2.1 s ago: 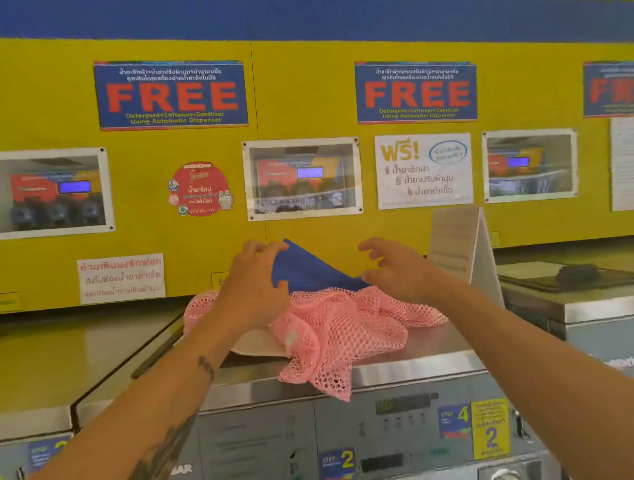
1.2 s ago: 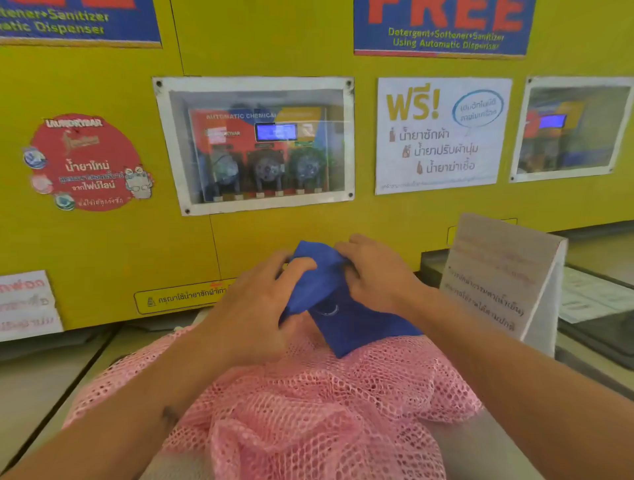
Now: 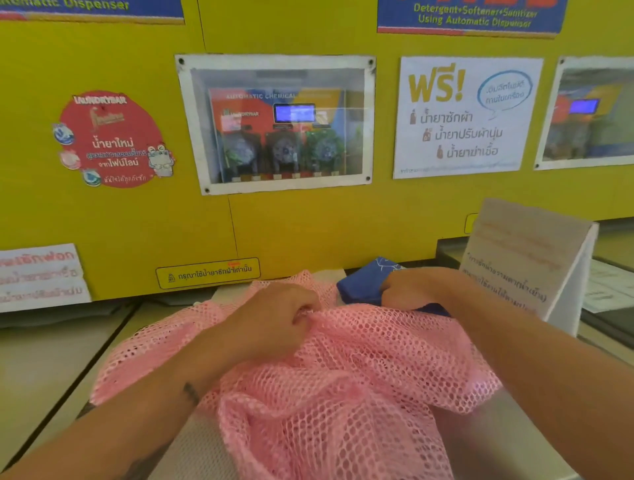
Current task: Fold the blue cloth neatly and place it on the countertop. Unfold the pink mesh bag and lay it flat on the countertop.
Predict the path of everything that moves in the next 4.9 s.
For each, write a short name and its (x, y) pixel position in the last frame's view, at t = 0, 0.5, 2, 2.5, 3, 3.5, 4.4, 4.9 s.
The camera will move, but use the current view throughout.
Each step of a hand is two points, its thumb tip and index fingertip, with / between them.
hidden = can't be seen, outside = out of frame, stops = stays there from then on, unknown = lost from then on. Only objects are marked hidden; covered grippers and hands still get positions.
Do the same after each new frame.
blue cloth: (372, 284) (364, 297) stops
pink mesh bag: (337, 381) (226, 334) outside outside outside outside outside outside
left hand: (310, 310)/(317, 318) (155, 203)/(161, 206) outside outside outside outside outside outside
right hand: (380, 293)/(377, 293) (291, 244)/(280, 234) (90, 347)/(45, 288) (19, 378)/outside outside (18, 282)/(24, 293) (38, 383)/(7, 377) (64, 393)/(82, 365)

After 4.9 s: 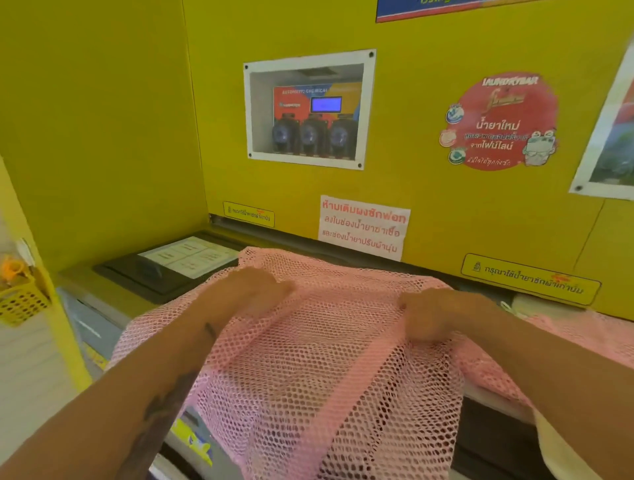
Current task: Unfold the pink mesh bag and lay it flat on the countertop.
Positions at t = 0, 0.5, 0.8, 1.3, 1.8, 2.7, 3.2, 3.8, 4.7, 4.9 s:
pink mesh bag: (317, 366) (318, 354) (327, 355) (334, 362) (406, 391) stops
pink mesh bag: (580, 341) (580, 341) (580, 341) (580, 341) (632, 407) (617, 404) (587, 384) (596, 351) (529, 306) (555, 281)
left hand: (297, 282)/(276, 292) (279, 269)/(270, 273) (303, 291)/(287, 278) (285, 300)/(276, 288) (567, 344)/(550, 313) (577, 294)/(589, 276) (558, 250)/(552, 189) (614, 190)/(584, 199) outside outside/(558, 46)
right hand: (406, 333)/(402, 313) (393, 320)/(384, 296) (394, 333)/(385, 296) (399, 347)/(382, 305) outside/(595, 305) outside outside/(621, 341) outside (555, 283)/(540, 293) (633, 177)/(622, 193)

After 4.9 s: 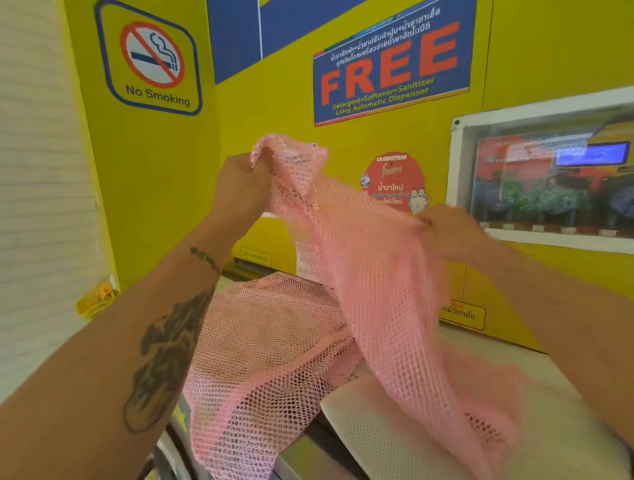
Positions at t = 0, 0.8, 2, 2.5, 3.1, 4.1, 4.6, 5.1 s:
pink mesh bag: (391, 297) (380, 327) (402, 405) (413, 412) (379, 335) (264, 278) (271, 325) (267, 361)
left hand: (270, 145)/(265, 177) (298, 270)/(318, 258) (332, 278)/(347, 274) (340, 329)/(322, 304) (298, 189)/(327, 189) (215, 171)/(210, 179) (238, 242)/(240, 234) (247, 309)/(254, 309)
right hand: (429, 223)/(426, 234) (475, 255)/(479, 260) (408, 311)/(408, 311) (414, 298)/(410, 296) (391, 214)/(376, 167) (303, 194)/(322, 205) (327, 264)/(329, 263) (320, 323)/(327, 324)

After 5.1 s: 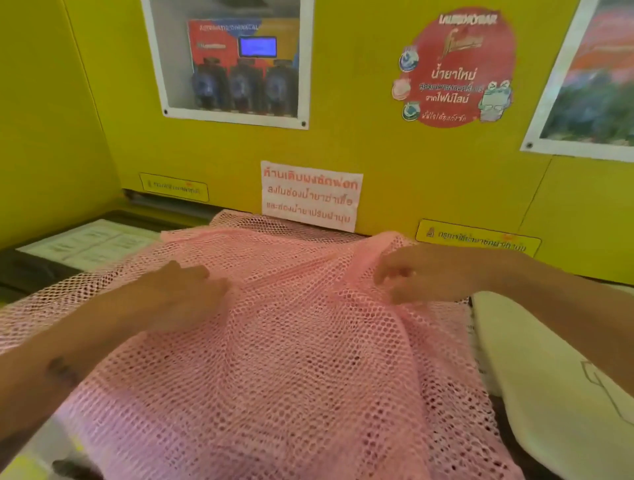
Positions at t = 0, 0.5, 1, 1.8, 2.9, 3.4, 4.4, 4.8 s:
pink mesh bag: (282, 356) (279, 360) (281, 418) (180, 358) (185, 314) (248, 353) (357, 364) (327, 377)
left hand: (229, 285)/(226, 279) (185, 268)/(185, 255) (91, 423)/(118, 402) outside (8, 310)/(24, 283) (37, 286)/(27, 260) (416, 369)/(408, 357) (411, 430)/(409, 395)
right hand: (381, 292)/(378, 289) (422, 293)/(419, 293) (315, 454)/(291, 416) (127, 302)/(96, 279) (196, 244)/(190, 217) (283, 256)/(270, 245) (459, 320)/(421, 306) (449, 326)/(428, 319)

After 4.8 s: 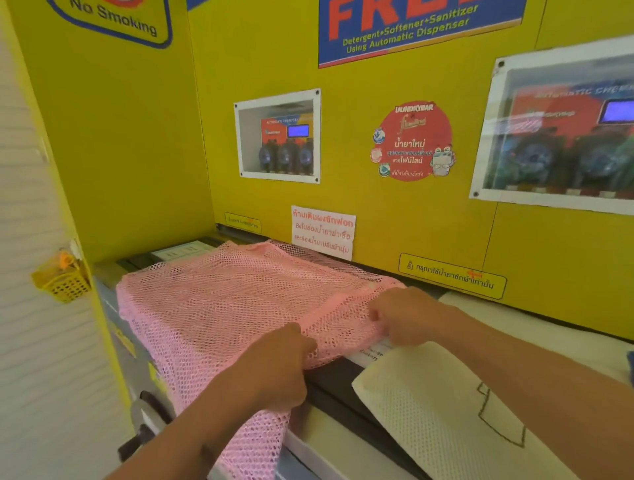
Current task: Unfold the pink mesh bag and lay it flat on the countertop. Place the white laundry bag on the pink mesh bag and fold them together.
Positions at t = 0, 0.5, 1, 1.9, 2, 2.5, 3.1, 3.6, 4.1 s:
pink mesh bag: (248, 440) (241, 335) (300, 334) (229, 305) (231, 307) (228, 302) stops
pink mesh bag: (243, 312) (250, 307) (302, 319) (232, 302) (234, 304) (230, 293) stops
white laundry bag with shirt print: (485, 406) (485, 406) (485, 406) hidden hidden hidden (488, 389) (494, 427) (455, 416)
left hand: (303, 372)/(315, 356) (242, 356)/(245, 356) (210, 301)/(223, 312) (161, 279)/(177, 271) (174, 274)/(189, 262) (228, 285)/(235, 273) (321, 283)/(330, 279) (383, 351)/(400, 320) (296, 329)/(315, 315)
right hand: (388, 332)/(373, 325) (379, 293)/(382, 300) (376, 256)/(369, 269) (291, 250)/(291, 252) (289, 260)/(288, 258) (267, 281)/(271, 268) (427, 301)/(426, 285) (529, 380)/(525, 351) (507, 363)/(485, 324)

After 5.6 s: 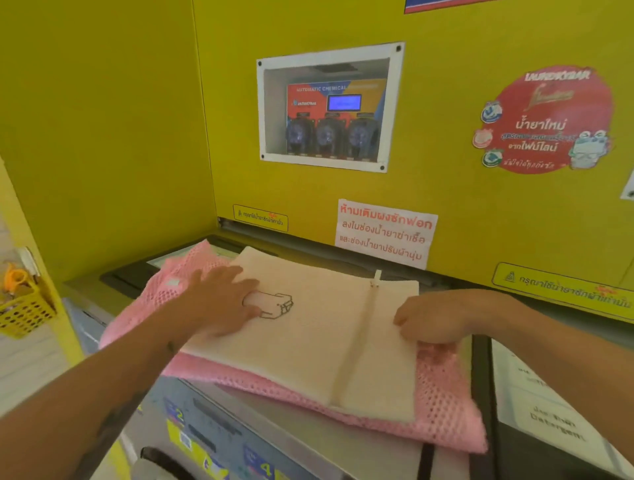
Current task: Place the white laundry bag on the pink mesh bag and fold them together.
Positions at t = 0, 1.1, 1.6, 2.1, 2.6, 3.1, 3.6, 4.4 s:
pink mesh bag: (282, 391) (385, 435) (377, 405) (365, 369) (274, 330) (252, 354) (295, 360) (267, 381)
pink mesh bag: (282, 386) (377, 428) (369, 396) (357, 365) (273, 324) (250, 348) (293, 353) (265, 372)
white laundry bag with shirt print: (312, 327) (362, 358) (361, 347) (342, 340) hidden hidden hidden outside
left hand: (258, 305)/(256, 278) outside/(416, 421) (341, 398)/(317, 464) (361, 400)/(379, 384) (146, 309)/(174, 316) (135, 337)/(132, 347) (130, 353)/(131, 366) (238, 371)/(171, 334)
right hand: (409, 333)/(405, 334) (467, 348)/(451, 358) (518, 457)/(427, 345) (451, 305)/(453, 315) (279, 233)/(282, 237) (245, 292)/(215, 264) (333, 302)/(320, 280) (314, 337)/(321, 341)

